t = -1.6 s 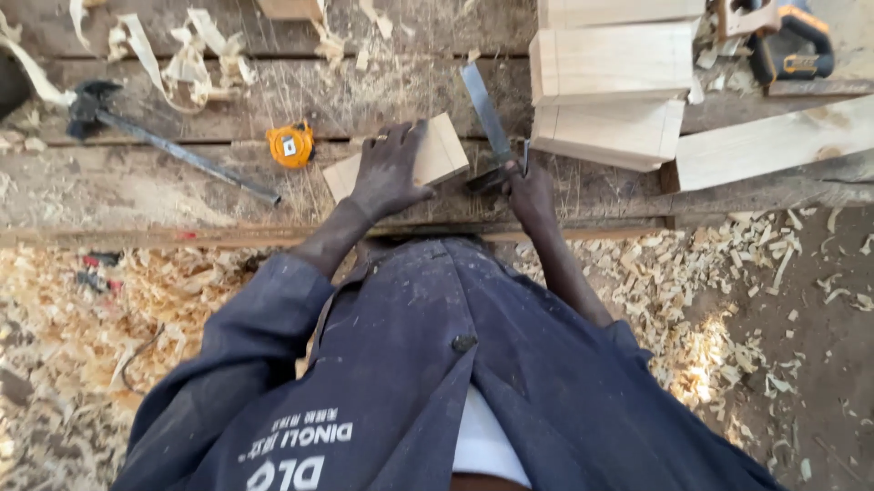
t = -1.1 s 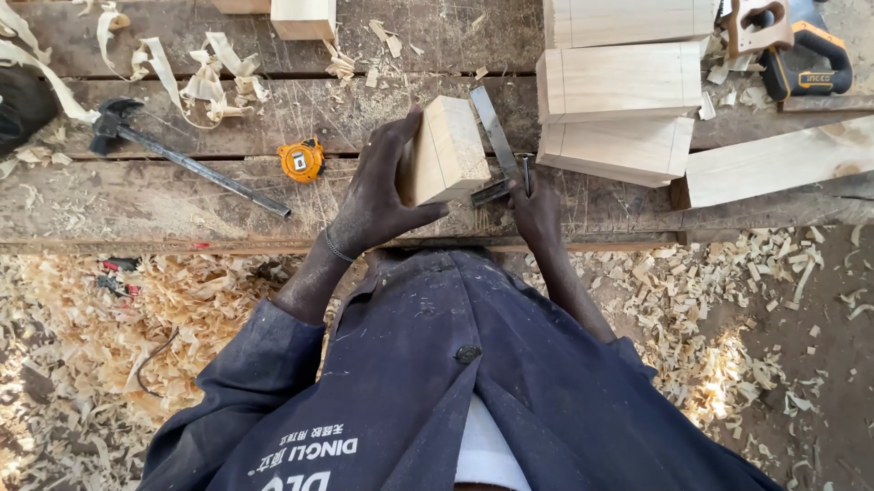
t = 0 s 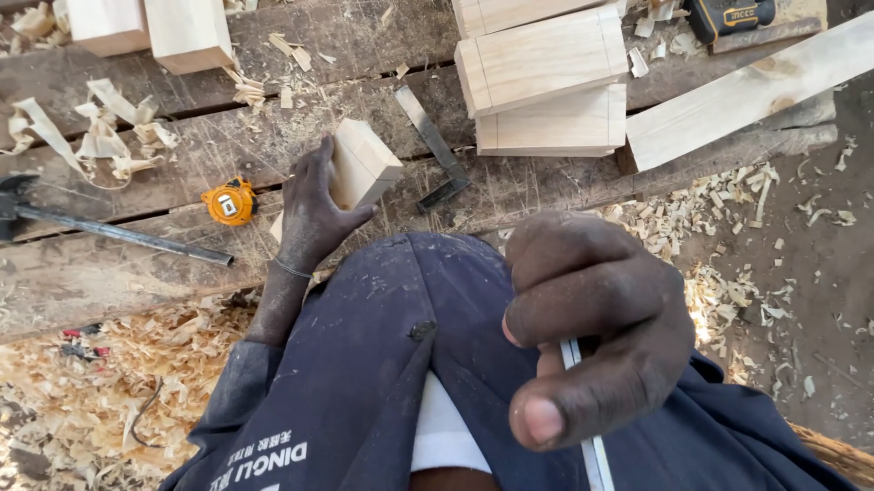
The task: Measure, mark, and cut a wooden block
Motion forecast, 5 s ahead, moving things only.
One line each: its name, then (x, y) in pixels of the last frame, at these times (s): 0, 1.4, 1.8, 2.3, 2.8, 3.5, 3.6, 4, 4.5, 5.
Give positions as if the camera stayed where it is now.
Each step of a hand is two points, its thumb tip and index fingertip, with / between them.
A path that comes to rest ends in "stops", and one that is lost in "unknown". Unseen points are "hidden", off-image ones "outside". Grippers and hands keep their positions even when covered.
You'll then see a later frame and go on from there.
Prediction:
pale wooden block: (350, 170) (338, 190) (328, 188) (337, 171) (291, 94) (284, 98) (283, 93) (277, 85) (270, 84) (270, 73)
silver pencil: (584, 416) (596, 308) stops
hand saw with orange and black handle: (731, 16) outside outside (778, 112) (556, 126) (436, 195) (440, 193) (444, 184) (406, 133) (397, 123)
left hand: (377, 207)/(325, 134) (367, 206)/(322, 149) (362, 202)/(320, 151) (379, 195)/(357, 124) (323, 126)/(313, 46) (346, 120)/(312, 50) (345, 119)/(309, 88) (323, 110)/(294, 83) (310, 100)/(292, 63) (305, 89)/(281, 66)
right hand: (517, 387)/(494, 357) (672, 10)/outside (717, 36)/(722, 20) (790, 141)/(784, 152) (564, 189)/(547, 204) (438, 235)/(447, 191) (441, 236)/(449, 191) (451, 230)/(450, 180) (406, 177)/(415, 128) (403, 174)/(412, 123)

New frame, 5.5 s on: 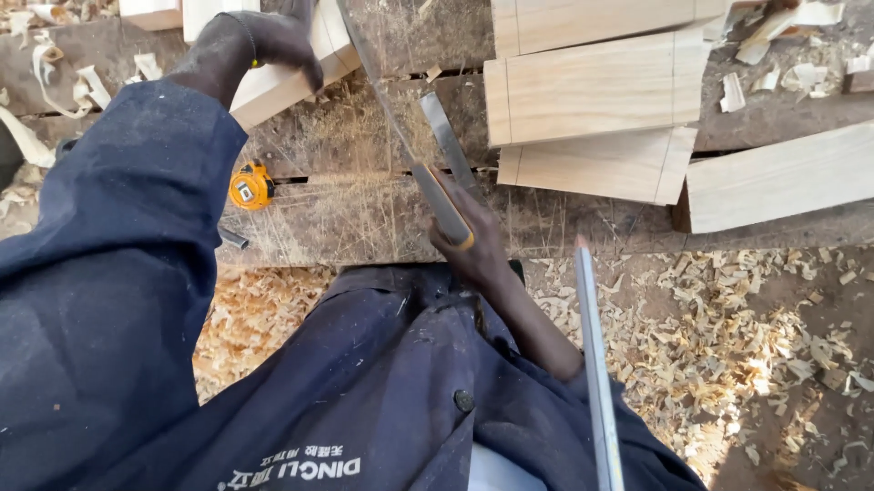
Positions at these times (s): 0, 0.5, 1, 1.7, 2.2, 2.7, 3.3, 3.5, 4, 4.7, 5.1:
pale wooden block: (289, 65) (294, 63) (290, 57) (293, 108) (434, 100) (520, 5) outside stops
pale wooden block: (209, 14) (209, 14) (209, 14) (209, 14) (209, 14) (209, 14) (209, 14) outside (237, 114) (284, 256) (301, 275)
hand saw with orange and black handle: (426, 177) (433, 188) (416, 163) (400, 115) (382, 90) (382, 90) (382, 90) (382, 90) (382, 90) (344, 128) (287, 149)
left hand: (322, 100)/(304, 55) (328, 89)/(310, 57) (323, 80)/(308, 50) (319, 172)/(265, 39) (350, 197)/(321, 70) (277, 107)/(270, 66) (251, 1)/outside (266, 7)/outside (297, 158)/(211, 100) (308, 289)/(290, 242) (318, 304)/(307, 264)
right hand: (436, 223)/(430, 172) (438, 234)/(444, 182) (417, 209)/(428, 160) (368, 195)/(366, 140) (430, 164)/(463, 110) unknown

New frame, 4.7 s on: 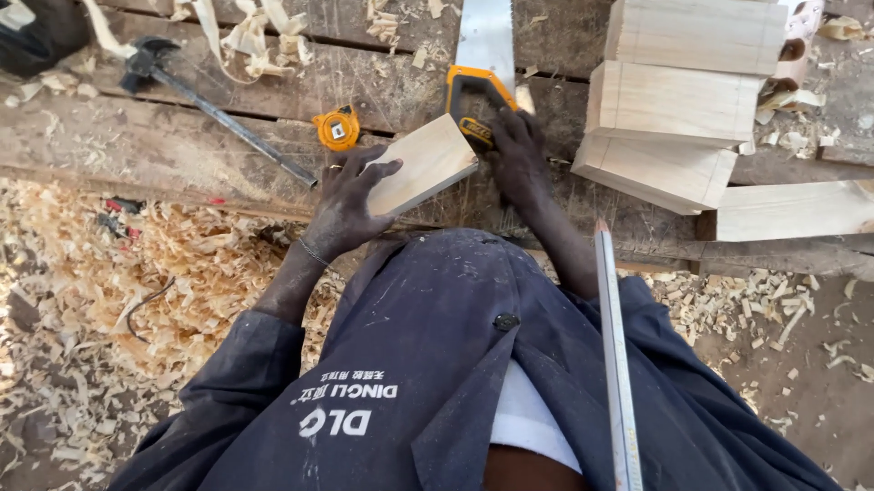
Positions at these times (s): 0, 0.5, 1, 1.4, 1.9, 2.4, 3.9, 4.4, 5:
pale wooden block: (417, 166) (417, 192) (435, 176) (435, 157) stops
silver pencil: (615, 355) (615, 355) (615, 355) (615, 355) (613, 363) (487, 166) (499, 165) (543, 144) (547, 141)
hand saw with orange and black handle: (482, 75) (477, 62) (451, 82) stops
orange tape measure: (337, 128) (337, 128) (337, 128) (337, 128) (346, 120) (379, 165) (368, 206) (347, 164) hidden
left hand: (395, 220)/(402, 166) (398, 238)/(406, 193) (404, 202)/(431, 170) (426, 160)/(416, 119) (360, 131)/(332, 111) (383, 176)/(382, 145) (394, 189)/(389, 185) (359, 162)/(364, 160) (364, 162)/(371, 162)
right hand: (487, 154)/(489, 125) (510, 131)/(512, 100) (533, 153)/(539, 116) (532, 183)/(537, 157) (566, 285)/(580, 287) (449, 162)/(444, 153) (473, 166)/(471, 152) (517, 136)/(516, 132) (527, 134)/(525, 112)

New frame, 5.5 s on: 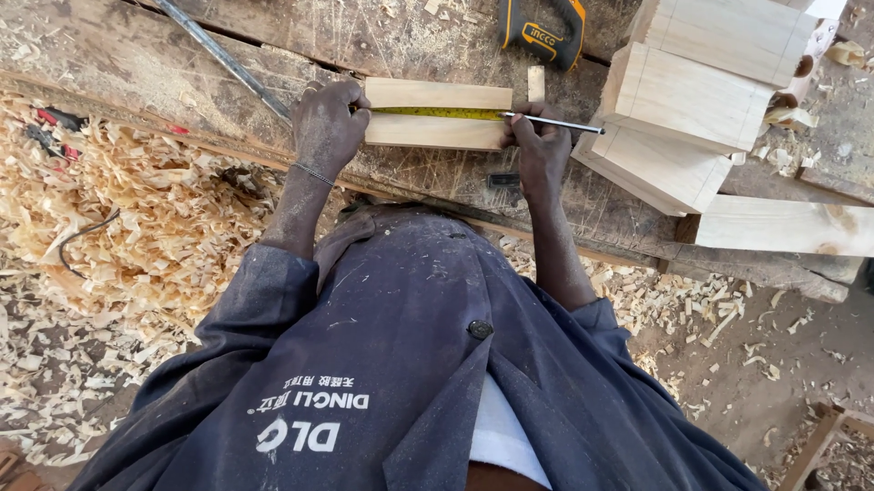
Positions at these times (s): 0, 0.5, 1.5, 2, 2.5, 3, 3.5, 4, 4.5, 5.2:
silver pencil: (553, 121) (547, 122) (542, 122) (526, 136) (518, 126) (516, 124) (517, 124) (517, 125) (513, 111) (427, 122)
left hand: (358, 112)/(365, 114) (358, 110)/(366, 113) (354, 109)/(365, 116) (357, 107)/(366, 111) (337, 103)/(335, 113) (340, 108)/(346, 116) (348, 114)/(340, 118) (355, 116)/(349, 120) (359, 114)/(359, 117) (359, 116)/(355, 115)
right hand: (517, 116)/(516, 114) (509, 122)/(505, 121) (505, 123)/(502, 120) (513, 111)/(508, 102) (499, 109)/(487, 110) (495, 107)/(486, 110) (497, 108)/(487, 110) (496, 108)/(487, 111) (471, 90)/(454, 83) (396, 117)/(388, 117)

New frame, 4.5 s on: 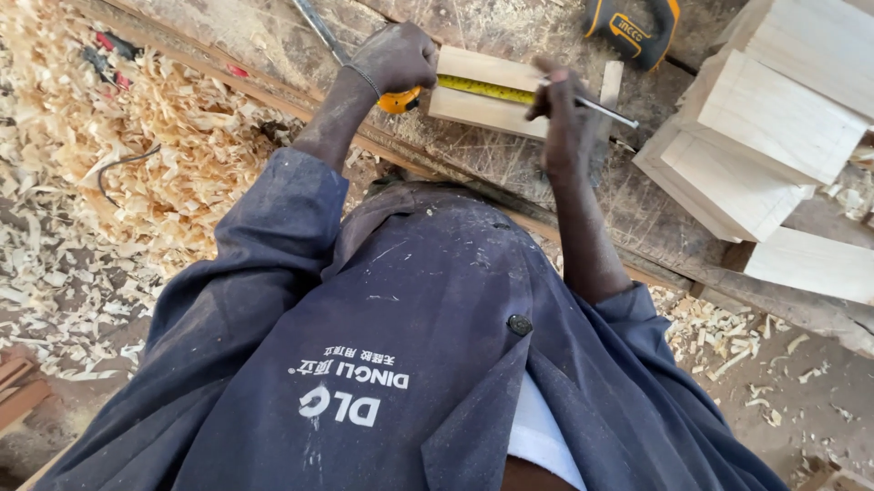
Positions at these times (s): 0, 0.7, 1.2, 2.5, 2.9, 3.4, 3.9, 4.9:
metal try square: (605, 116) (605, 116) (605, 116) (613, 142) (576, 108) (576, 100) stops
silver pencil: (594, 106) (500, 104) (499, 104) (630, 155) (598, 128) (593, 145) stops
orange tape measure: (399, 100) (401, 104) (400, 104) hidden (402, 37) stops
left hand: (428, 86)/(428, 88) (426, 88)/(423, 86) (424, 87)/(420, 87) (453, 24)/outside (520, 173)/(573, 113) (522, 165)/(567, 115) stops
right hand: (556, 77)/(538, 67) (470, 94)/(462, 92) (470, 97)/(460, 97) (601, 169)/(606, 180) (565, 139)/(568, 143) (559, 146)/(558, 161) (556, 148)/(551, 151) (558, 145)/(549, 151)

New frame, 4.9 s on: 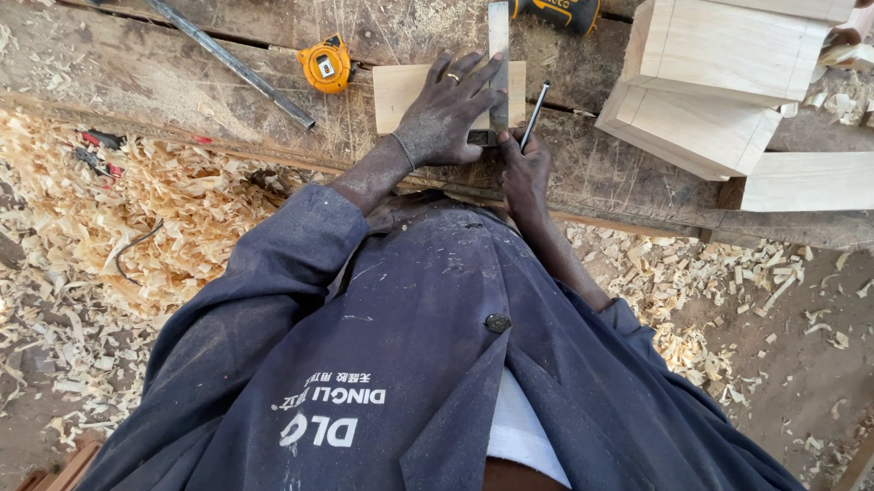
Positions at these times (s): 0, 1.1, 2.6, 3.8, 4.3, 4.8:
metal try square: (498, 79) (497, 80) (498, 72) (558, 91) (512, 56) (513, 59)
silver pencil: (534, 117) (565, 108) (557, 107) (586, 141) (542, 110) (545, 111)
left hand: (479, 149)/(502, 97) (481, 149)/(501, 95) (481, 148)/(504, 70) (490, 142)/(493, 86) (486, 116)/(508, 79) (484, 130)/(518, 97)
right hand: (503, 129)/(498, 136) (550, 88)/(531, 95) (530, 93)/(520, 99) (557, 148)/(550, 146) (515, 123)/(507, 128) (515, 122)/(507, 133)

